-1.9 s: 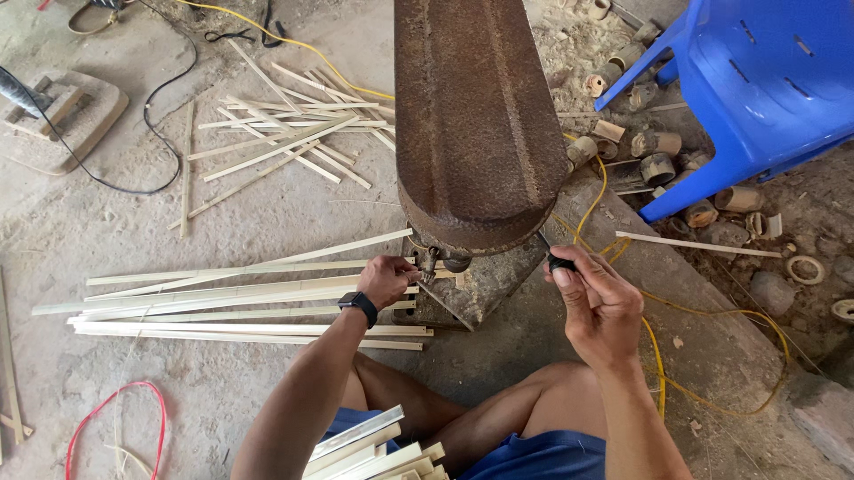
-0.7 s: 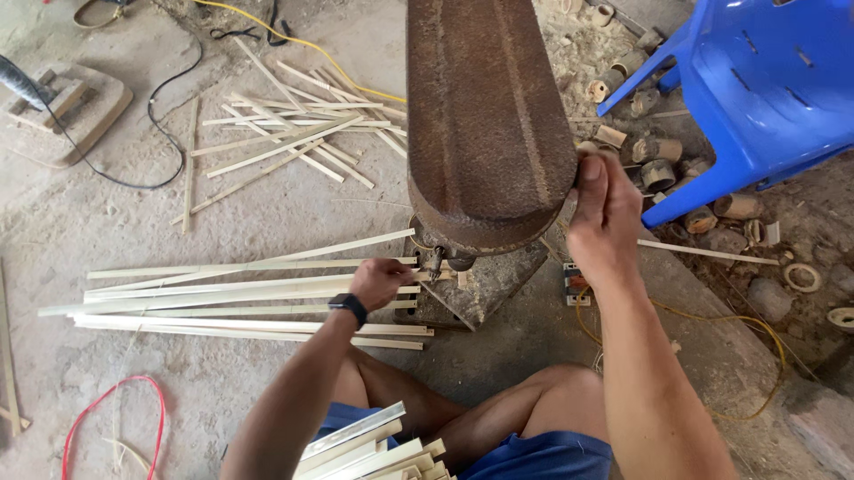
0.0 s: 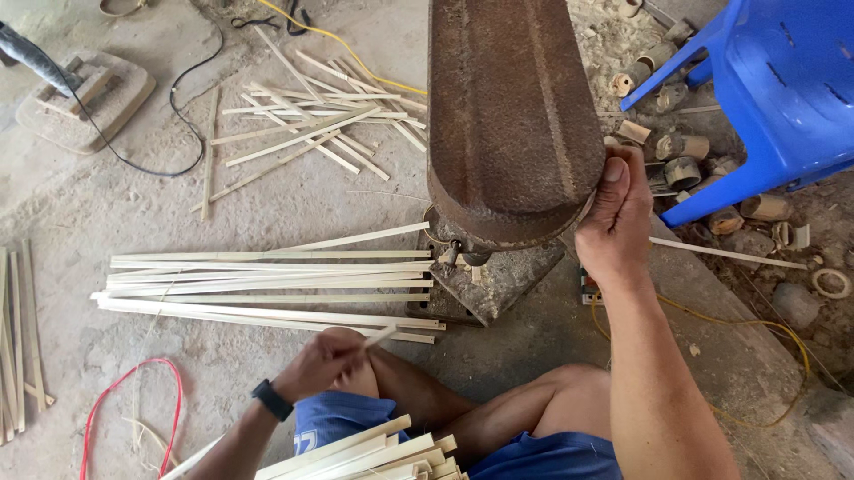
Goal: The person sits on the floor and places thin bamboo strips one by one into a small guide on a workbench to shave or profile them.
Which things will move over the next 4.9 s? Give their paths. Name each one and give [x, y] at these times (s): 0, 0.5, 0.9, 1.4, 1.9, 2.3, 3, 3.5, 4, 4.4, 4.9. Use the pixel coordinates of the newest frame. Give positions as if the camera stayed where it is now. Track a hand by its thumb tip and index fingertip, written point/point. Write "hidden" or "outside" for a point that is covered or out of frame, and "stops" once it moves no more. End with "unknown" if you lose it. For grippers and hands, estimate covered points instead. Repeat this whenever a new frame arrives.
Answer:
drill press lever with black knob: hidden hidden hidden [599, 225] [596, 247] [594, 249] [591, 255] [587, 260] [585, 265] [578, 273] hidden
thin bamboo strip: [220, 444] [250, 294] [269, 279] [266, 282] [265, 281] [265, 281] [263, 281] stops
left hand: [361, 356]/[367, 361] [433, 275]/[430, 272] stops
right hand: [613, 163]/[590, 160] [610, 166]/[588, 163] [608, 169]/[587, 170] [612, 226]/[591, 218] [603, 255]/[589, 240] [607, 258]/[590, 242] [603, 264]/[584, 244] [604, 268]/[586, 248] [601, 271]/[583, 252] [594, 273]/[582, 260] [612, 207]/[599, 196]

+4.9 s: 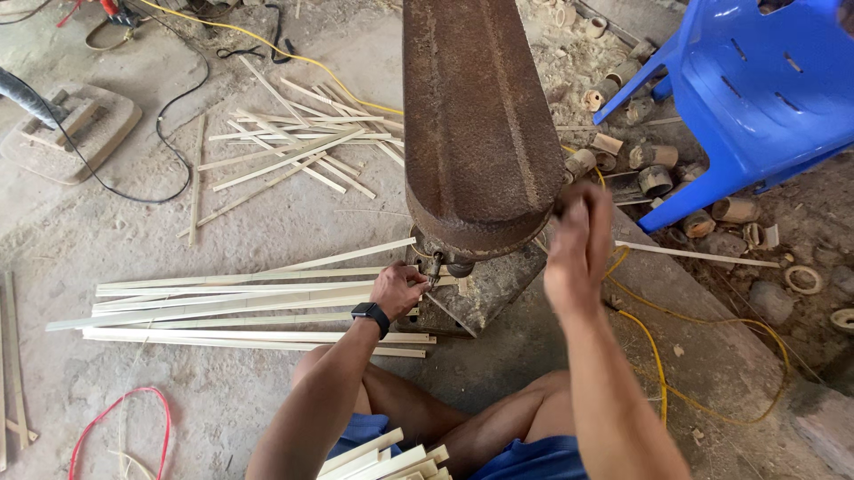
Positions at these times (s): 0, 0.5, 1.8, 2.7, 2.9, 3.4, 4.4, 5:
drill press lever with black knob: hidden hidden hidden hidden hidden [568, 216] [566, 248] [563, 254]
thin bamboo strip: [355, 453] [355, 453] [250, 304] [264, 282] [264, 286] [262, 291] stops
left hand: [427, 285]/[423, 283] [374, 320]/[369, 310] [424, 284]/[421, 279] [422, 276]/[420, 280] stops
right hand: [581, 210]/[570, 200] [580, 157]/[554, 156] [581, 166]/[562, 163] [576, 166]/[558, 167] [577, 165]/[558, 170] [584, 212]/[568, 213] [577, 252]/[565, 243] [567, 258]/[559, 249]

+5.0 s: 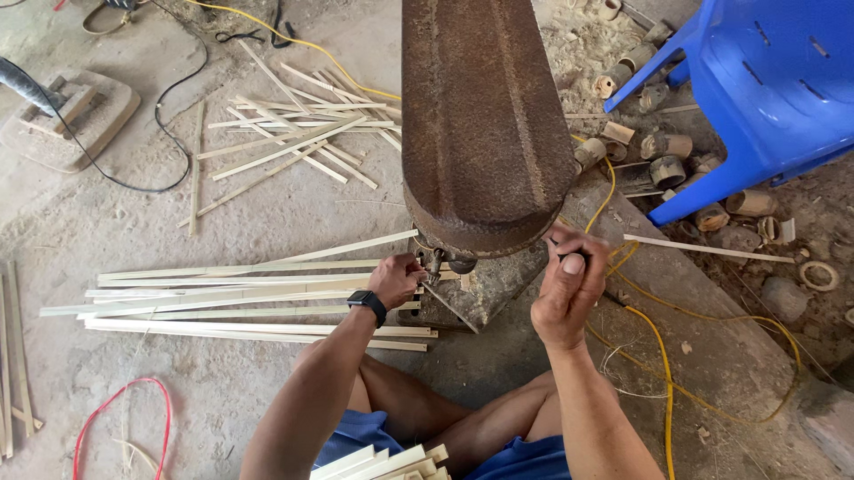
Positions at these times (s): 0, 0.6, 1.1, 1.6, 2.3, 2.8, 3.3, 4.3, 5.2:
drill press lever with black knob: [567, 256] [548, 239] hidden hidden hidden hidden hidden hidden hidden
thin bamboo strip: [247, 293] [243, 295] [241, 295] [237, 294] [235, 293] [237, 297] [235, 298] [237, 337] [237, 337]
thin bamboo strip: hidden hidden hidden hidden hidden hidden hidden outside [246, 314]
left hand: [425, 271]/[417, 277] [425, 271]/[416, 277] [427, 270]/[418, 275] [426, 270]/[417, 274] [426, 271]/[415, 276] [427, 271]/[417, 275] [430, 274]/[418, 276] [341, 428]/[350, 419] [423, 281]/[424, 276]
right hand: [572, 261]/[563, 250] [555, 251]/[555, 227] [538, 251]/[547, 250] [539, 248]/[546, 242] [535, 253]/[541, 252] [546, 251]/[550, 239] [573, 183]/[565, 208] [572, 140]/[549, 151] [567, 156]/[549, 155]

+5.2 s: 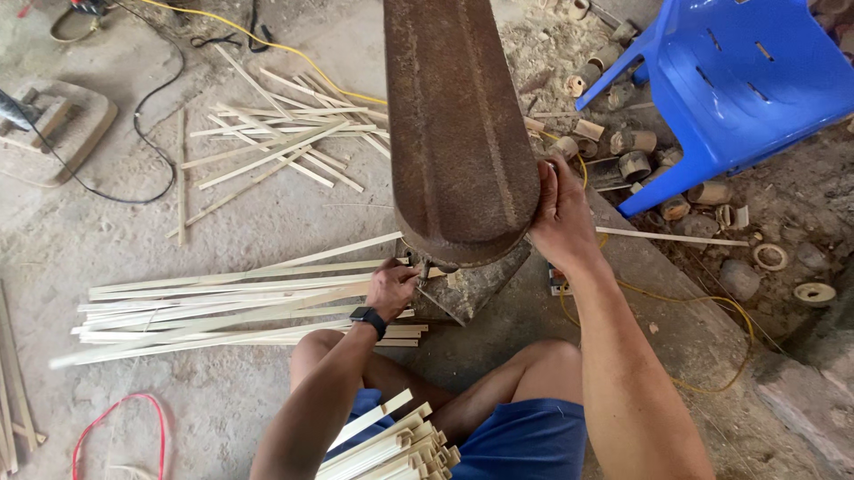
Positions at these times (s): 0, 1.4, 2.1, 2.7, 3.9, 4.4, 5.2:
drill press lever with black knob: hidden [544, 253] [543, 259] [543, 262] [539, 266] [536, 269] hidden
thin bamboo strip: [247, 317] [235, 302] [235, 307] [234, 309] [233, 311] [232, 311] [232, 285]
left hand: [415, 278]/[416, 272] [419, 278]/[414, 277] [418, 277]/[414, 276] [417, 277]/[413, 277] [415, 277]/[413, 277] [416, 278]/[412, 277] [381, 281]/[375, 267]
right hand: [544, 164]/[527, 162] [536, 257]/[529, 243] [534, 264]/[528, 244] [534, 268]/[529, 244] [532, 273]/[526, 247] [525, 276]/[523, 249] [543, 174]/[528, 172]

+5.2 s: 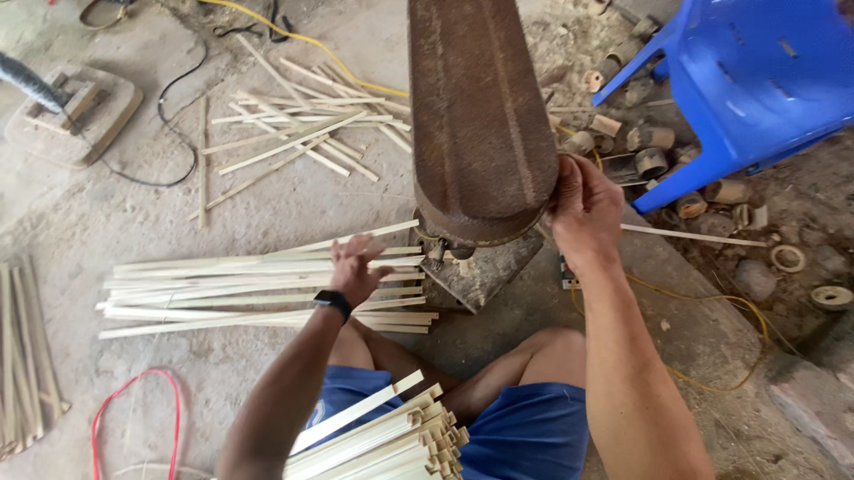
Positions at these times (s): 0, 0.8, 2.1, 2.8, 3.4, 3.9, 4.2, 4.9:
drill press lever with black knob: hidden hidden [555, 241] [552, 247] [550, 250] [550, 250] [550, 253] [546, 260]
thin bamboo strip: hidden [235, 434] [267, 288] stops
left hand: [392, 271]/[387, 256] [377, 313]/[381, 310] [423, 268]/[424, 266] stops
right hand: [559, 164]/[544, 162] [557, 171]/[542, 169] [550, 246]/[539, 228] [545, 253]/[537, 232] [544, 257]/[536, 234] [541, 258]/[535, 235] [541, 259]/[534, 237] [536, 268]/[532, 240]

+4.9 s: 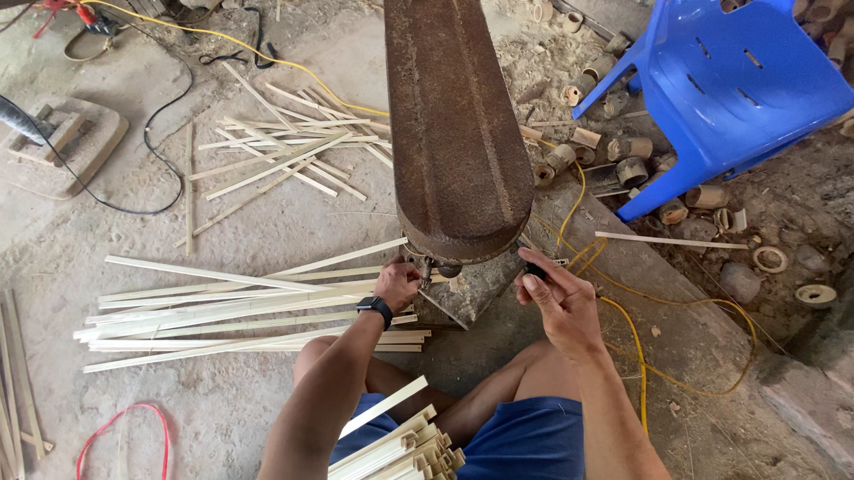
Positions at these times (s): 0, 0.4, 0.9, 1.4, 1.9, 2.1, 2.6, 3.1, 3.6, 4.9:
drill press lever with black knob: [535, 271] hidden hidden hidden hidden hidden [539, 250] [539, 254] [538, 258] [535, 263]
thin bamboo strip: [258, 307] [254, 310] [250, 276] stops
thin bamboo strip: [370, 415] [370, 415] [313, 440] [239, 327] [253, 302] stops
left hand: [415, 280]/[417, 279] [413, 283]/[412, 282] [376, 406]/[381, 403] [400, 298]/[396, 287] [412, 283]/[410, 278] stops
right hand: [526, 279]/[521, 252] [536, 186]/[521, 181] [547, 185]/[536, 176] [544, 192]/[530, 181] [538, 196]/[526, 185] [541, 202]/[529, 189] [536, 259]/[527, 241] [534, 264]/[526, 245] [531, 267]/[525, 246] [529, 273]/[525, 249]

